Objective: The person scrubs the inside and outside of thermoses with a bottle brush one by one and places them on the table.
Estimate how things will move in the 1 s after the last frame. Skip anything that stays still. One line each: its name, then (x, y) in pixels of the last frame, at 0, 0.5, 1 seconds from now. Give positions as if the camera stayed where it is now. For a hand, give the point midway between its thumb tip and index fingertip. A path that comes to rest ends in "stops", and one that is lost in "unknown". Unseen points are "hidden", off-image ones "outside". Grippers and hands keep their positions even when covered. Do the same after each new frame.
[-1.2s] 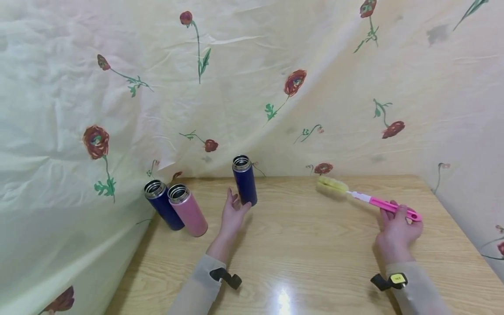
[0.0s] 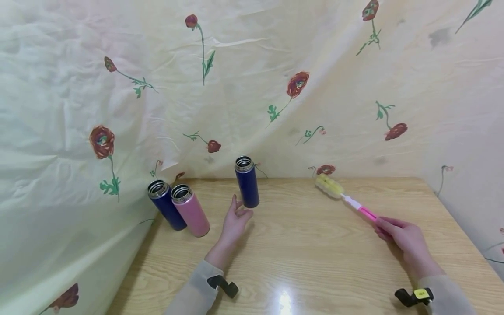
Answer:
bottle brush with pink handle and yellow sponge head: (357, 206) (344, 210) (338, 212)
right hand: (383, 221) (364, 228) (353, 234)

